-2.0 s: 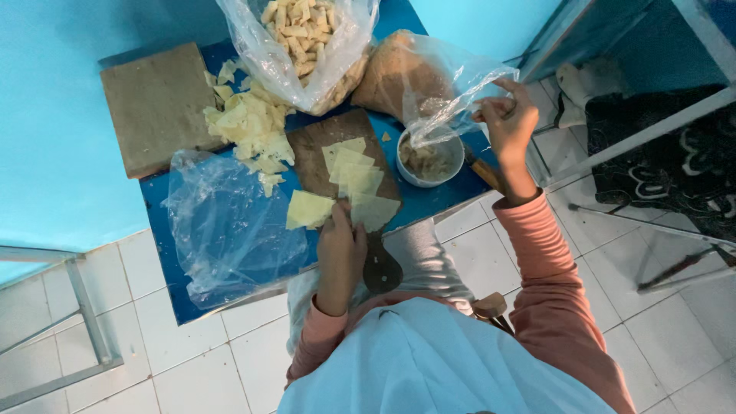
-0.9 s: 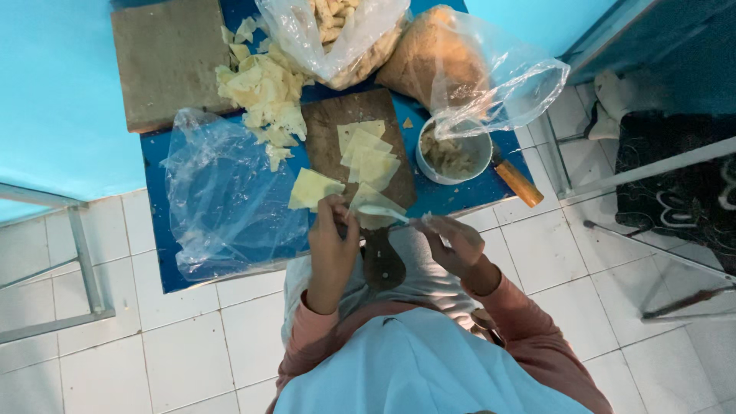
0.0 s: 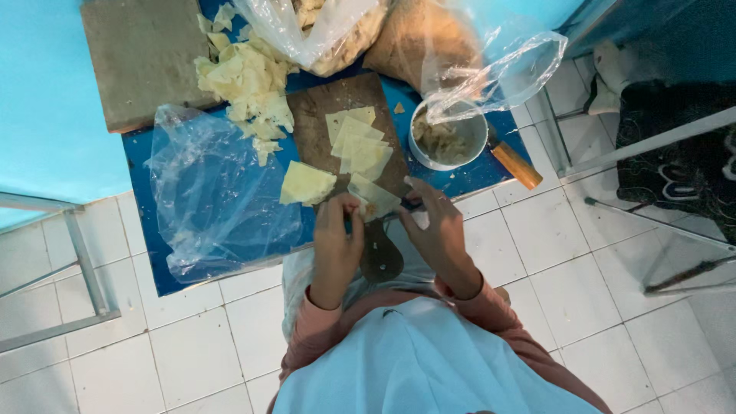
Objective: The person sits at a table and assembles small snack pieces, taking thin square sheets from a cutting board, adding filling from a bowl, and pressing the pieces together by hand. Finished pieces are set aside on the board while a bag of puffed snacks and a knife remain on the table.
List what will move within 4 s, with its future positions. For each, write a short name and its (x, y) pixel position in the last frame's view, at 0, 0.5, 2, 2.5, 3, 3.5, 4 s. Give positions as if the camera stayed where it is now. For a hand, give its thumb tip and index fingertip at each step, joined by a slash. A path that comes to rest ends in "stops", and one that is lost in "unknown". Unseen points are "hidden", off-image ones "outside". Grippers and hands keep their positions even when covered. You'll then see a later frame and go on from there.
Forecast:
thin yellow pastry sheet: (373, 198) (364, 192) (356, 191) (353, 185) (348, 180) (352, 175) hidden
left hand: (356, 211)/(354, 203) (359, 216)/(360, 203) (356, 214)/(356, 204) (347, 196)/(349, 190) (342, 185)/(340, 178) (352, 189)/(338, 168) (355, 207)/(338, 183)
right hand: (401, 210)/(408, 180) (376, 209)/(381, 189) (373, 206)/(363, 181) (365, 201)/(356, 177) (370, 188)/(351, 169) (369, 181)/(364, 143) (396, 155)/(360, 106)

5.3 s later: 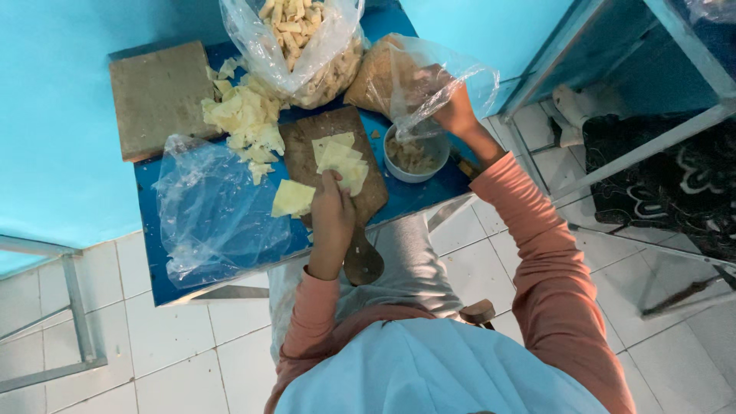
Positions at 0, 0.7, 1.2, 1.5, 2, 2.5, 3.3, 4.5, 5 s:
small plastic spoon: (423, 87) (471, 118) (373, 206) (364, 213) (407, 171) (363, 213) hidden hidden hidden
thin yellow pastry sheet: (348, 175) (348, 212) (349, 211) (348, 212) (349, 212) (348, 213) (348, 211) (343, 206) (341, 204)
left hand: (346, 189)/(339, 176) (336, 216)/(330, 200) (335, 217)/(320, 193) (334, 215)/(319, 194) (335, 215)/(320, 195) (332, 215)/(318, 196) (332, 216)/(331, 203) (339, 224)/(339, 213) (339, 220)/(340, 212)
right hand: (412, 103)/(412, 73) (498, 117)/(512, 101) (398, 201)/(405, 187) (392, 231)/(387, 222) (440, 182)/(459, 171) (397, 226)/(391, 221) (415, 174)/(419, 157) (354, 226)/(347, 200) (353, 222)/(349, 201)

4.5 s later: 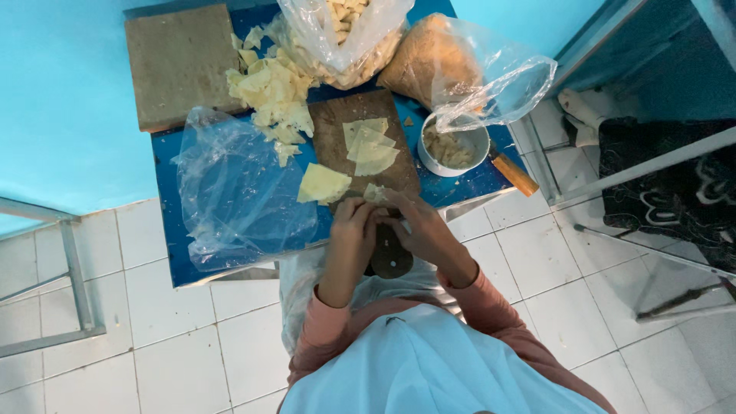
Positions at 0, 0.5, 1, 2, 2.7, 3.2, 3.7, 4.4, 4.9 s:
small plastic spoon: hidden hidden hidden hidden hidden hidden hidden (475, 83) (509, 101)
thin yellow pastry sheet: (376, 197) (376, 194) (376, 192) (374, 180) (381, 188) hidden hidden hidden hidden
thin yellow pastry sheet: (371, 146) (371, 146) (371, 146) (371, 146) (371, 146) (371, 146) (372, 146) (377, 166) (378, 183)
left hand: (374, 216)/(375, 205) (376, 213)/(377, 204) (377, 210)/(374, 201) (367, 193)/(368, 185) (380, 196)/(366, 175) (370, 174)/(354, 165) (374, 165)/(360, 153) (372, 167)/(363, 146) (367, 189)/(365, 153)
right hand: (389, 219)/(386, 192) (387, 215)/(387, 193) (386, 211)/(383, 190) (386, 194)/(378, 175) (387, 199)/(381, 157) (505, 70)/(504, 46) (473, 98)/(483, 82) (471, 85)/(481, 57) (545, 95)/(555, 81)

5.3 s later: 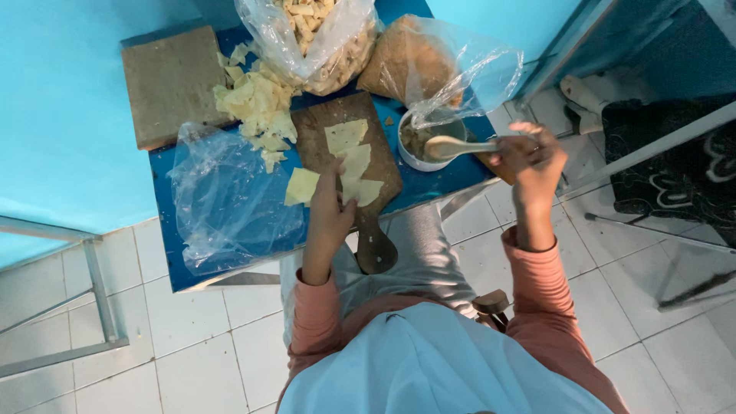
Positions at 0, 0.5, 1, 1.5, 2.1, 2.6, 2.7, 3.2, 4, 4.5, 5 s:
small plastic spoon: (462, 147) (379, 198) (415, 174) (449, 88) (486, 96) (385, 194) (381, 197) (379, 198) (483, 127) (455, 86) (455, 86)
left hand: (352, 202)/(339, 159) (344, 214)/(322, 176) (340, 214)/(322, 182) (346, 215)/(330, 191) (347, 214)/(331, 188) (344, 214)/(331, 190) (344, 211)/(331, 187) (349, 204)/(331, 178) (345, 214)/(319, 182) (347, 209)/(328, 179) (350, 207)/(345, 198)
right hand: (506, 145)/(513, 129) (407, 204)/(412, 190) (446, 190)/(451, 188) (465, 81)/(464, 74) (521, 96)/(534, 90) (416, 191)/(422, 185) (410, 198)/(413, 191) (407, 200)/(409, 196) (524, 138)/(532, 134) (387, 198)/(388, 170) (370, 201)/(373, 168)

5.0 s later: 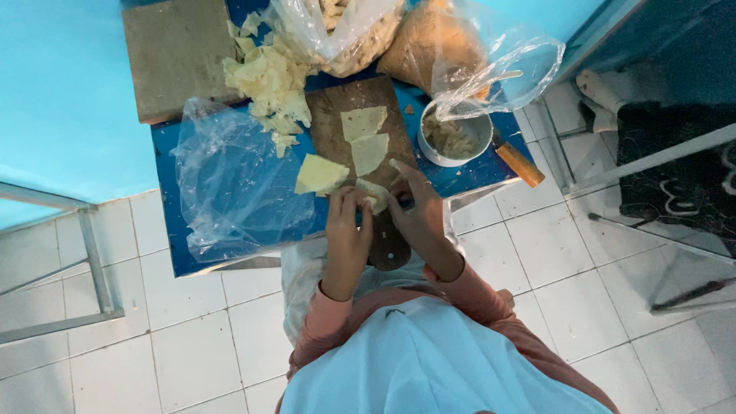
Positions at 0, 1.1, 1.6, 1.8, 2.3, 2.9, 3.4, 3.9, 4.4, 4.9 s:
thin yellow pastry sheet: (371, 195) (366, 193) (367, 193) (364, 189) (362, 181) (356, 174) (366, 179) hidden hidden hidden
left hand: (367, 203)/(363, 192) (367, 217)/(364, 200) (357, 206)/(360, 195) (359, 203)/(363, 194) (355, 195)/(360, 187) (353, 187)/(354, 181) (365, 187)/(354, 166) (366, 181)/(354, 166) (363, 168)/(356, 158) (370, 170)/(361, 155)
right hand: (388, 196)/(395, 163) (378, 207)/(370, 187) (378, 199)/(372, 169) (375, 201)/(367, 184) (376, 190)/(363, 167) (372, 191)/(357, 170) (377, 181)/(374, 148) (435, 25)/outside (502, 84)/(503, 66) (484, 77)/(488, 58)

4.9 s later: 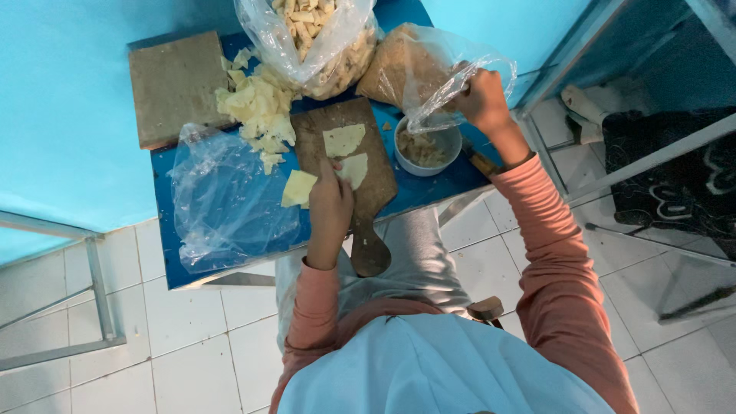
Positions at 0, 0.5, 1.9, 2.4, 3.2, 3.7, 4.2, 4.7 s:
small plastic spoon: (449, 90) (443, 91) (374, 195) (373, 194) (468, 106) stops
thin yellow pastry sheet: (351, 171) (356, 202) (354, 203) (356, 203) (352, 202) stops
left hand: (347, 180)/(338, 167) (343, 212)/(341, 195) (349, 200)/(332, 185) (346, 202)/(331, 183) (336, 208)/(324, 184) (332, 206)/(336, 199) (344, 210)/(342, 201) (345, 216)/(343, 205)
right hand: (447, 92)/(448, 75) (445, 93)/(440, 53) (397, 193)/(398, 172) (396, 195)/(398, 173) (476, 103)/(500, 76) (368, 204)/(367, 178) (360, 207)/(359, 184) (363, 217)/(352, 189)

